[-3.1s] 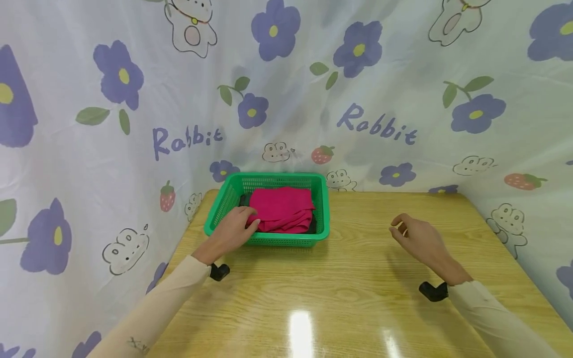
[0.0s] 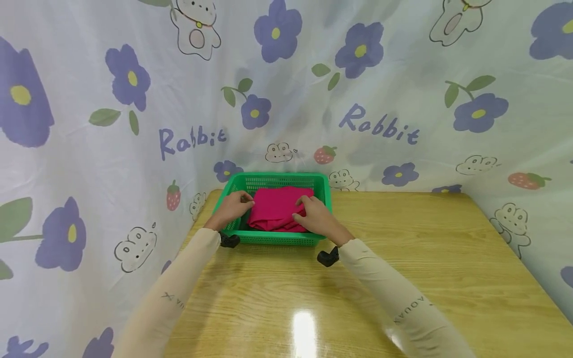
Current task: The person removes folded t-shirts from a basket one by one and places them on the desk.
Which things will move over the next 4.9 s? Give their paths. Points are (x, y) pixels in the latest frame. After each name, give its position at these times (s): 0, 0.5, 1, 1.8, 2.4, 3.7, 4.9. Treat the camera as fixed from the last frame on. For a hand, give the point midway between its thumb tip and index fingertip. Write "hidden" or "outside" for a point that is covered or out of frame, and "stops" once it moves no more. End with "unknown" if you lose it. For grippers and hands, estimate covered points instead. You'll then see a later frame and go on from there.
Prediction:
folded magenta t-shirt: (281, 210) (281, 210) (281, 209) (280, 208) (281, 208) (280, 207) (292, 202)
left hand: (244, 202) (245, 201) (246, 200) (251, 200) (256, 201) (255, 205) (265, 198)
right hand: (285, 212) (286, 209) (288, 202) (283, 206) (282, 207) (281, 204) (298, 196)

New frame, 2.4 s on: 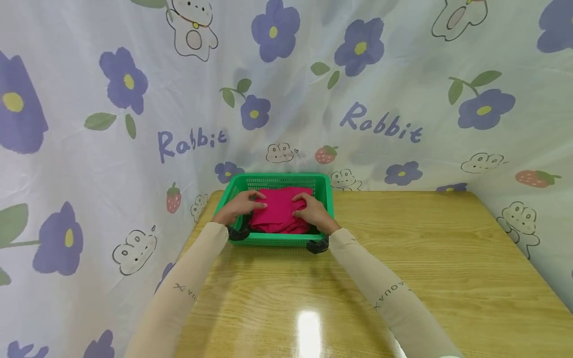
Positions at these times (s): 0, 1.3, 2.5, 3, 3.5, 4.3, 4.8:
folded magenta t-shirt: (281, 210) (280, 209) (292, 203) (302, 202) (313, 200) (336, 199) (350, 200)
left hand: (256, 202) (255, 206) (265, 200) (273, 198) (283, 195) (306, 195) (321, 197)
right hand: (283, 208) (281, 205) (298, 197) (309, 196) (319, 193) (342, 194) (357, 195)

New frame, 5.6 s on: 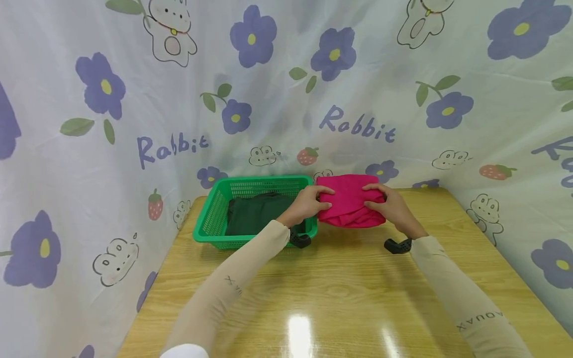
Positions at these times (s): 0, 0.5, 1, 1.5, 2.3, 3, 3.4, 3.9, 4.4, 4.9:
folded magenta t-shirt: (348, 201) (356, 204) (359, 207) (370, 209) (381, 210) (386, 213) (387, 213) (387, 214) (388, 215) (391, 215)
left hand: (325, 200) (333, 203) (338, 207) (348, 208) (360, 210) (364, 213) (364, 213) (359, 219) (358, 220) (365, 214)
right hand: (355, 197) (362, 200) (364, 203) (374, 205) (387, 206) (391, 209) (392, 209) (395, 212) (403, 209) (399, 202)

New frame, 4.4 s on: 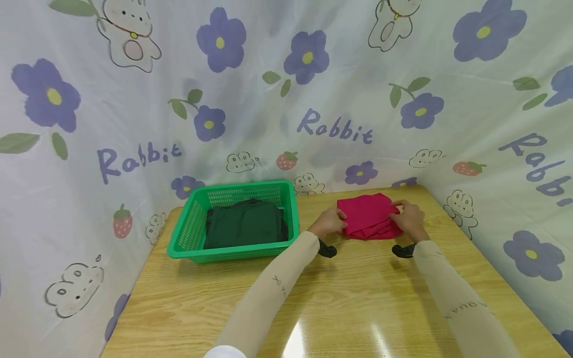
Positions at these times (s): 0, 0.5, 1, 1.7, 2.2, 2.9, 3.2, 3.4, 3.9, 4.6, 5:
left hand: (340, 223) (346, 217) (340, 208) (307, 207) (285, 207) (245, 206) (232, 207) (223, 209) (209, 211) (207, 220) (207, 221)
right hand: (384, 210) (379, 202) (366, 201) (337, 203) (312, 205) (283, 209) (271, 213) (264, 215) (252, 223) (249, 226) (248, 230)

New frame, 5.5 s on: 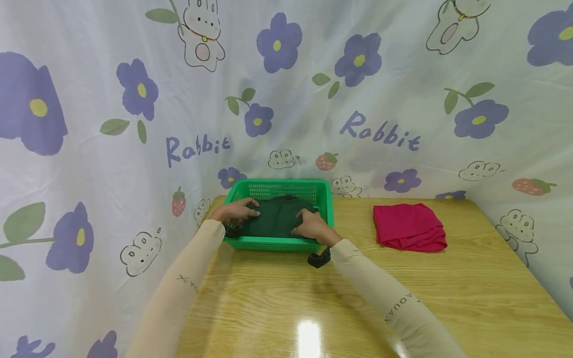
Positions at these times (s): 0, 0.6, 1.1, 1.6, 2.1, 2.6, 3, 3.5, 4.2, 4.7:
folded dark green t-shirt: (278, 218) (279, 218) (279, 217) (277, 218) (276, 217) (278, 217) (280, 215) (285, 213) (300, 213) (312, 214)
left hand: (249, 210) (250, 208) (253, 209) (253, 214) (249, 212) (249, 209) (251, 206) (258, 205) (272, 204) (281, 206)
right hand: (284, 225) (284, 221) (281, 223) (280, 221) (280, 217) (284, 212) (288, 208) (297, 207) (315, 208) (325, 210)

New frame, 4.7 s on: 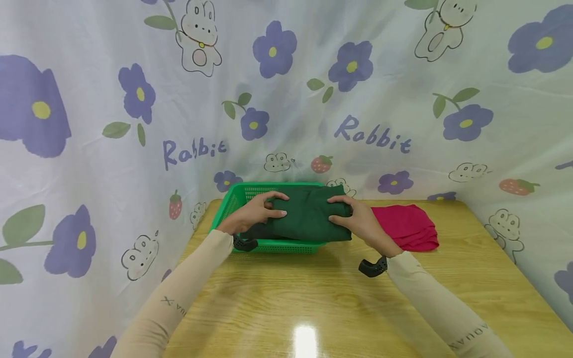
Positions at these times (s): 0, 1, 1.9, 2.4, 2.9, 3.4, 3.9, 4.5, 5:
folded dark green t-shirt: (307, 214) (333, 223) (356, 235) (369, 242) (377, 256) (379, 266) (379, 272) stops
left hand: (277, 207) (300, 217) (324, 229) (339, 240) (348, 256) (349, 267) (349, 275) (346, 276) (342, 277)
right hand: (320, 210) (345, 221) (369, 233) (382, 242) (390, 256) (390, 264) (390, 270) stops

